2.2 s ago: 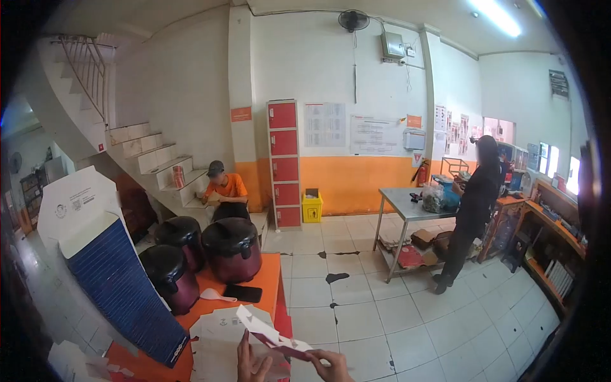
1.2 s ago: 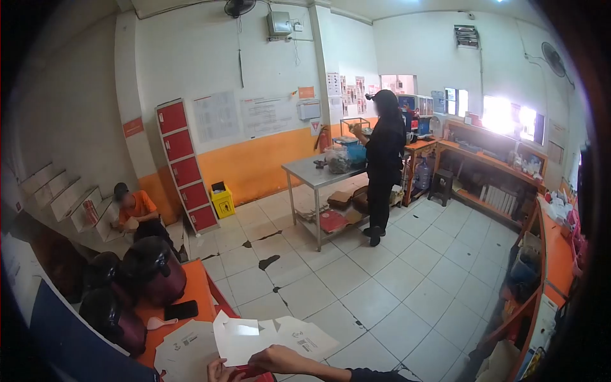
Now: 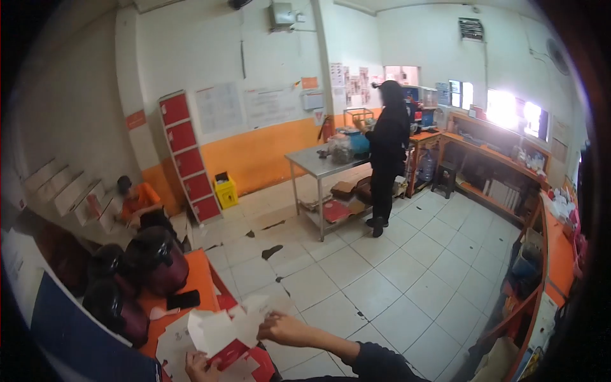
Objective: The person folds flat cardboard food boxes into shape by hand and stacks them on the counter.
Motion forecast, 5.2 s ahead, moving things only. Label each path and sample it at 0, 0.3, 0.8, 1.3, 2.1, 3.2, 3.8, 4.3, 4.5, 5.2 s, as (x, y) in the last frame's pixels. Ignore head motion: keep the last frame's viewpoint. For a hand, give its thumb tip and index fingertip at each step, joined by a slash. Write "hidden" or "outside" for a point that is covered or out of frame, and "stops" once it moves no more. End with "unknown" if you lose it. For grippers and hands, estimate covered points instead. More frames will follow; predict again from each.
red and white cardboard food box: (227, 336) (222, 314) (214, 315) (206, 320) (185, 341) (188, 357) (194, 358) (196, 356) (196, 354) (186, 349)
left hand: (219, 360)/(207, 351) (221, 344)/(214, 343) (219, 341)/(211, 338) (178, 349)/(187, 347) (229, 362)/(217, 351) (205, 361)/(201, 354) (178, 363)/(167, 355) (192, 355)/(197, 364) (195, 354)/(201, 366) (171, 380)/(178, 360)
right hand: (266, 340)/(258, 334) (249, 320)/(249, 317) (239, 332)/(221, 319) (224, 347)/(204, 323) (217, 354)/(210, 344) (215, 360)/(202, 348) (220, 340)/(218, 333) (231, 369)/(215, 358) (229, 366)/(216, 356) (233, 377)/(225, 370)

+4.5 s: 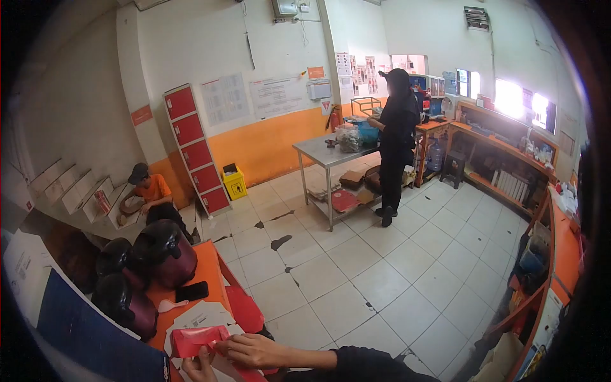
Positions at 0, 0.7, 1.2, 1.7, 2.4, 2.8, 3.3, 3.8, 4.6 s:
red and white cardboard box blank: (205, 319) (205, 319) (205, 319) (205, 319) (203, 353) (209, 351) (206, 351) (179, 342) (190, 353)
stack of flat white box blanks: (205, 321) (205, 321) (205, 321) (205, 321) (196, 357) (204, 355) (199, 355) (167, 346) (166, 358)
left hand: (201, 346)/(208, 358) (177, 372)/(185, 352) unknown
right hand: (236, 357)/(222, 347) (239, 369)/(232, 362) (228, 377)/(212, 365) (219, 372)/(202, 362) (228, 357)/(228, 334) (236, 354)/(239, 338) (239, 349)/(236, 335) (233, 344)/(232, 319) (211, 344)/(210, 327)

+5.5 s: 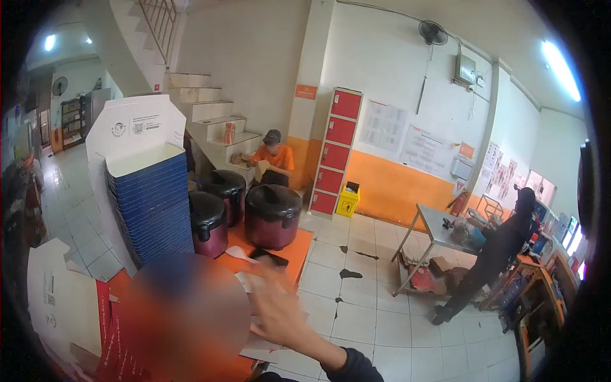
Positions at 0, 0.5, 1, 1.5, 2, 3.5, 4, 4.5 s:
red and white cardboard box blank: (260, 320) (262, 307) (253, 324) (246, 332) (246, 317) (275, 297) (270, 323) (263, 331)
left hand: (207, 325)/(196, 307) (202, 319)/(180, 308) (236, 341)/(239, 338) (232, 344)/(238, 341) (223, 341)/(225, 334) (261, 306)/(246, 289) (226, 323)/(223, 317) (230, 335)/(228, 331)
right hand: (246, 311)/(256, 280) (289, 293)/(292, 278) (286, 293)/(291, 282) (247, 340)/(243, 324) (309, 300)/(294, 297) (280, 311)/(303, 287) (320, 310)/(323, 293) (258, 366)/(257, 361)

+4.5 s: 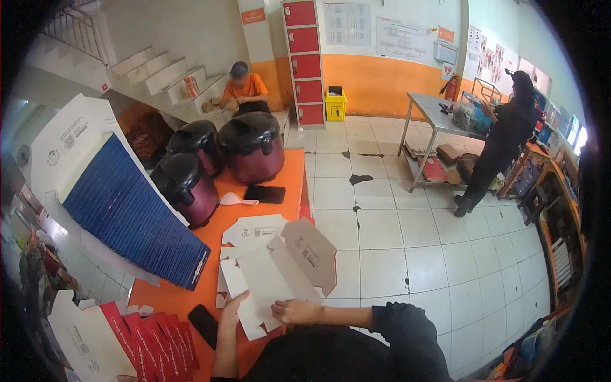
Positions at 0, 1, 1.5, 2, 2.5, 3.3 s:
red and white cardboard box blank: (272, 282) (279, 268) (276, 268) (272, 269) (268, 273) (259, 273)
left hand: (247, 293)/(246, 288) (248, 307)/(246, 304) (258, 309)/(258, 296) (262, 307)/(261, 303) (253, 311)/(252, 306) (258, 303)/(261, 301)
right hand: (283, 319)/(281, 314) (269, 308)/(271, 298) (268, 305)/(270, 292) (284, 319)/(276, 287) (290, 309)/(291, 304) (299, 294)/(293, 285)

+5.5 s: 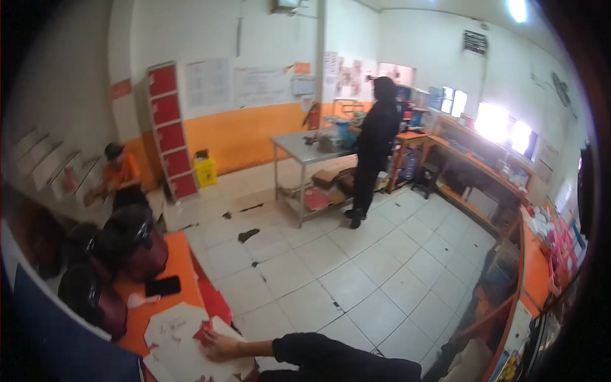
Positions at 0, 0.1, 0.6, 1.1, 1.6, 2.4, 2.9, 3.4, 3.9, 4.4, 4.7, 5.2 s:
red and white cardboard box blank: (196, 358) (192, 367) (195, 366) (199, 366) (201, 369) (203, 364) (197, 367) (200, 371) (208, 374) (199, 368) stops
left hand: outside/(221, 381) outside/(216, 381) outside/(213, 377) outside/(214, 377) (187, 364)/(168, 339) (187, 365)/(165, 336) (171, 354)/(164, 340) (172, 358)/(171, 356) (183, 365)/(174, 355) (163, 357)/(156, 344) (170, 353)/(167, 343) (194, 363)/(176, 352)
right hand: (208, 356)/(203, 346) (202, 351)/(201, 342) (180, 340)/(176, 330) (195, 351)/(186, 344) (207, 358)/(192, 347) (190, 347)/(177, 333) (197, 365)/(188, 347) (197, 358)/(184, 343) (185, 346)/(175, 336) (176, 337)/(168, 332) (182, 338)/(170, 326) (199, 361)/(194, 343)

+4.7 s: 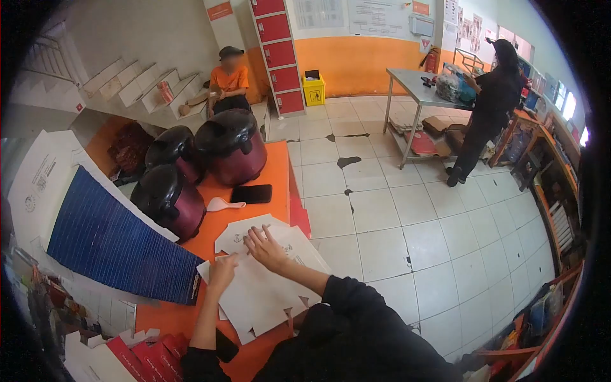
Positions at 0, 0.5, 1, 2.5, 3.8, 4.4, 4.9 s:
red and white cardboard box blank: (262, 288) (265, 284) (264, 284) (258, 296) (254, 261) (262, 257) hidden
left hand: (236, 266)/(238, 255) (257, 280)/(244, 266) (224, 289)/(219, 262) (237, 315)/(241, 310) (240, 291)/(225, 281) (248, 293)/(240, 286) unknown
right hand: (256, 252)/(248, 237) (264, 280)/(267, 260) (265, 279)/(267, 260) (284, 260)/(293, 251) (278, 298)/(266, 289) (258, 269)/(257, 269) unknown

